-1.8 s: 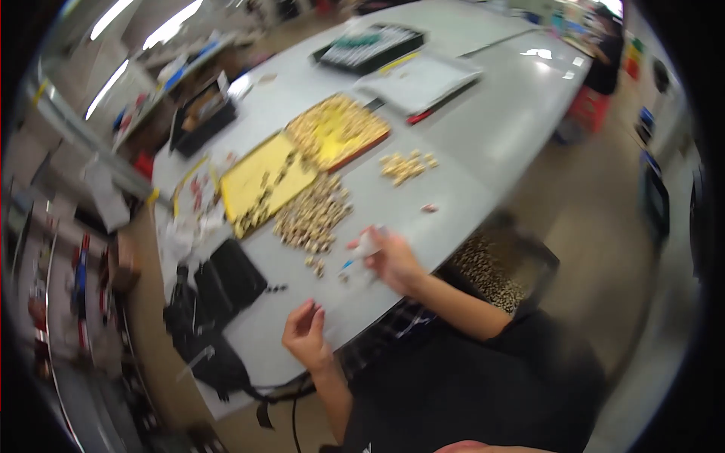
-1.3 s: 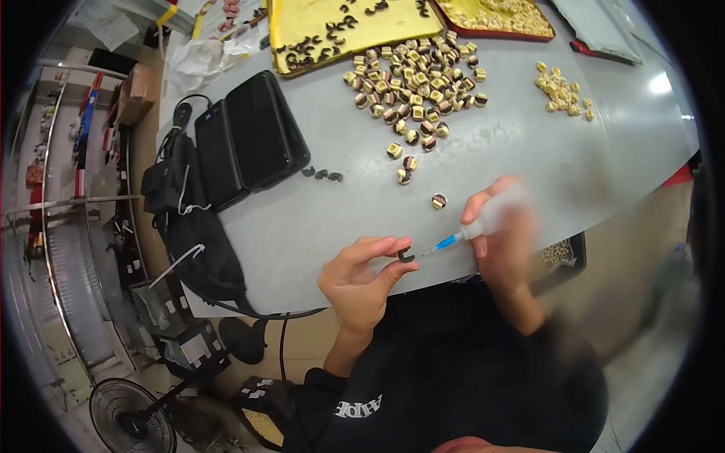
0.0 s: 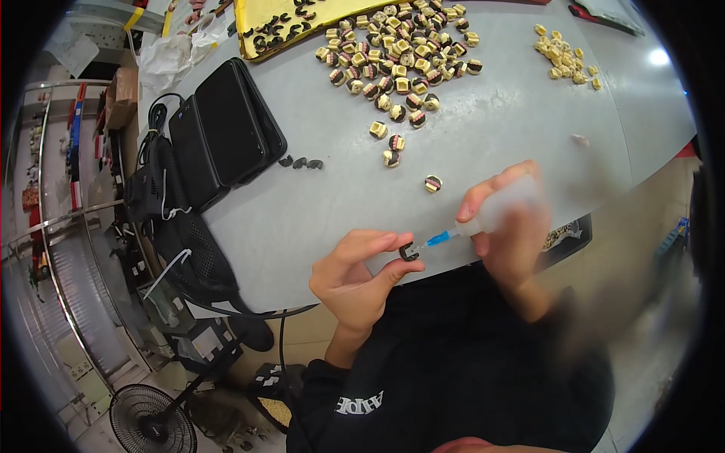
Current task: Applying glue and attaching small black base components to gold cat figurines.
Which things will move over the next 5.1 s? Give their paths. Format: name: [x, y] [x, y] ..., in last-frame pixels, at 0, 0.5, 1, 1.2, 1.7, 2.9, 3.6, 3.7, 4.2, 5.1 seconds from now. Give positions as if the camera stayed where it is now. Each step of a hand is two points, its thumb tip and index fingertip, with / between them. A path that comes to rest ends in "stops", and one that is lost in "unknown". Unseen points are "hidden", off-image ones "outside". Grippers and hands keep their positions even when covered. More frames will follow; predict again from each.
glue bottle with blue nozzle: [493, 211] [497, 204] [525, 153] [522, 148] stops
small black curved base piece: [407, 251] [399, 251] [374, 246] [369, 243] [381, 242] [424, 260] [455, 231] [455, 229] [459, 183] [460, 107]
small gold cat figurine: hidden hidden hidden hidden [576, 78] [433, 264] [460, 226] [460, 225] [442, 130] [461, 104]
left hand: [418, 263]/[390, 237] [411, 260]/[387, 235] [388, 255]/[350, 228] [385, 257]/[348, 228] [397, 254]/[360, 226] [423, 269]/[401, 257] [369, 282]/[364, 260] [368, 281]/[363, 260] [376, 224]/[376, 208] [323, 187]/[323, 176]
right hand: [527, 202]/[498, 181] [525, 197]/[502, 177] [514, 165]/[539, 138] [527, 157]/[544, 132] [587, 88]/[588, 79] [436, 275]/[416, 237] [468, 233]/[446, 212] [469, 231]/[447, 211] [457, 184]/[464, 155] [545, 197]/[548, 193]

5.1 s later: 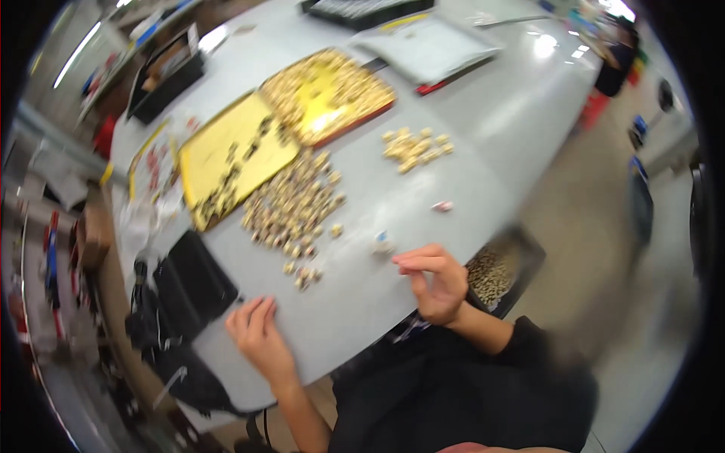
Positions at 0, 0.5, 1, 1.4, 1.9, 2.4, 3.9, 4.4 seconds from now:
glue bottle with blue nozzle: [383, 246] [383, 246] [379, 246] [394, 237] [374, 248] [366, 234] [364, 291] [362, 293]
small black curved base piece: hidden hidden [280, 332] [291, 327] [298, 320] [290, 317] [321, 336] [321, 337]
left hand: [269, 311]/[266, 304] [278, 326]/[280, 324] [286, 335]/[275, 326] [300, 331]/[288, 319] [307, 327]/[292, 316] [297, 321]/[285, 310] [334, 342]/[308, 326] [335, 344]/[311, 328]
right hand: [414, 265]/[407, 263] [415, 253]/[425, 228] [384, 263]/[382, 232] [393, 249]/[388, 224] [378, 251]/[369, 234] [377, 236]/[364, 223] [373, 277]/[359, 274] [368, 282]/[356, 278]

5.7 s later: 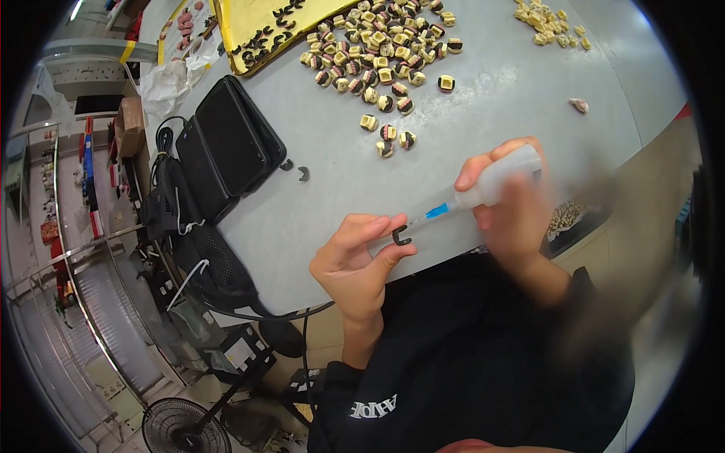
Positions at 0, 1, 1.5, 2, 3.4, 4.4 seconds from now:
glue bottle with blue nozzle: [496, 181] [514, 68] stops
small black curved base piece: [400, 236] [372, 237] [375, 235] [380, 249] [433, 238] [423, 256]
small gold cat figurine: hidden hidden hidden [529, 143] [441, 238] [417, 266]
left hand: [417, 252]/[381, 219] [378, 228]/[352, 205] [381, 226]/[352, 203] [391, 241]/[362, 218] [398, 260]/[373, 233] [450, 276]/[429, 249]
right hand: [520, 175]/[497, 156] [529, 47]/[555, 45] [523, 42]/[539, 39] [520, 139]/[521, 118] [456, 229]/[418, 217] [436, 285]/[429, 257]

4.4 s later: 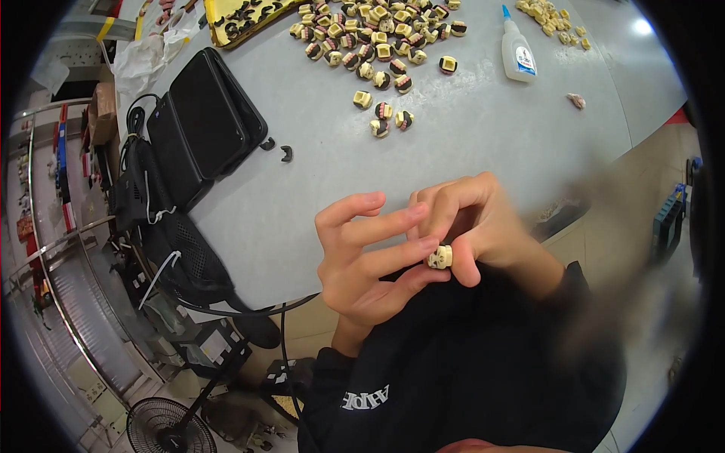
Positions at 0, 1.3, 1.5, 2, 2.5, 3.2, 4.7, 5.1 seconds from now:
glue bottle with blue nozzle: [518, 52] [518, 52] [518, 52] [518, 52] [514, 51] [536, 82] [505, 161] [510, 157]
small black curved base piece: [443, 246] [438, 257] [415, 267] [352, 164] [277, 93] stops
small black curved base piece: [287, 153] [287, 153] [287, 153] [287, 153] [291, 148] [337, 181] [430, 216] [429, 217]
small gold cat figurine: [439, 257] [435, 268] [413, 278] [356, 160] [273, 93] stops
left hand: [449, 267]/[431, 238] [444, 280]/[416, 253] [420, 292]/[389, 256] [368, 183]/[342, 162] [297, 156]/[281, 144] [339, 185]/[321, 161] [445, 222]/[394, 181] [446, 224]/[398, 179]
right hand: [436, 276]/[428, 246] [444, 259]/[416, 231] [476, 224]/[465, 202] [532, 151]/[528, 155] [507, 56]/[530, 44] [556, 85]/[517, 63] [568, 155]/[512, 121] [573, 154]/[518, 119]

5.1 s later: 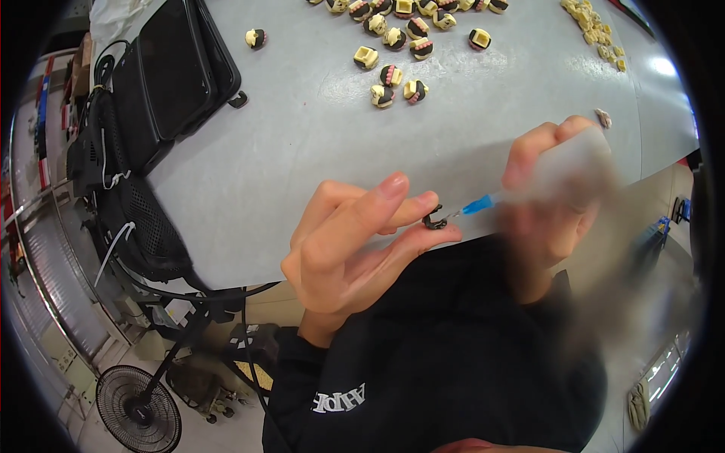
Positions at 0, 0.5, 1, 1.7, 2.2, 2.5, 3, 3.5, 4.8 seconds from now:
glue bottle with blue nozzle: [553, 173] [551, 181] [613, 139] [547, 113] stops
small black curved base piece: [433, 220] [432, 217] [414, 212] [400, 207] [412, 224] [421, 237] [430, 244] [428, 244] [484, 197]
small gold cat figurine: hidden hidden hidden hidden [632, 71] [533, 219] [444, 233] [438, 240] [489, 193]
left hand: [447, 227]/[405, 169] [448, 228]/[399, 169] [432, 217]/[353, 164] [421, 214]/[339, 163] [432, 229]/[369, 194] [445, 256]/[384, 204] [445, 256]/[402, 220] [448, 255]/[423, 231] [451, 267]/[403, 224]
right hand: [618, 189]/[558, 125] [603, 202]/[562, 114] [623, 167]/[623, 115] [605, 68]/[612, 60] [644, 92]/[648, 86] [543, 234]/[557, 211] [465, 255]/[459, 177] [457, 253]/[444, 176] [520, 203]/[469, 116]

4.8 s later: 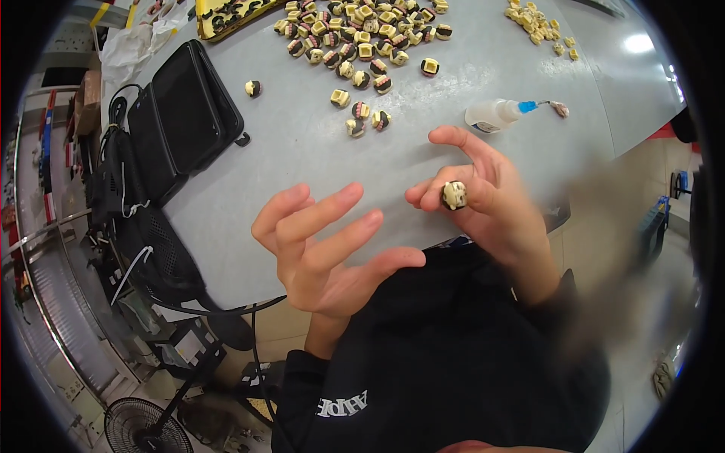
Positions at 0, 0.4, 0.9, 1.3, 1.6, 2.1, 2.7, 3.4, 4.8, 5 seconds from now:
glue bottle with blue nozzle: [493, 114] [493, 114] [493, 114] [493, 114] [493, 114] [493, 114] [493, 114] [493, 114] [493, 161] [488, 165]
small black curved base piece: [450, 198] [419, 227] [431, 243] [429, 248] [446, 255] [466, 247] [404, 122] stops
small black curved base piece: [242, 139] [242, 139] [242, 139] [242, 139] [242, 139] [242, 139] [242, 139] hidden [386, 224] [390, 223]
small gold cat figurine: [455, 195] [420, 235] [425, 247] [423, 254] [445, 260] [470, 255] [404, 121] stops
left hand: [426, 258]/[374, 220] [427, 240]/[406, 211] [421, 244]/[418, 224] [424, 249]/[415, 240] [425, 272]/[414, 259] [421, 283]/[388, 253] [283, 190]/[271, 168] [283, 154]/[276, 142] [406, 235]/[330, 175] [407, 231]/[343, 183]
right hand: [466, 189]/[428, 134] [425, 251]/[432, 157] [422, 280]/[441, 178] [430, 288]/[454, 186] [447, 278]/[490, 163] [498, 264]/[487, 137] [442, 159]/[452, 126] [520, 135]/[537, 104] [539, 153]/[489, 121] [528, 160]/[487, 129]

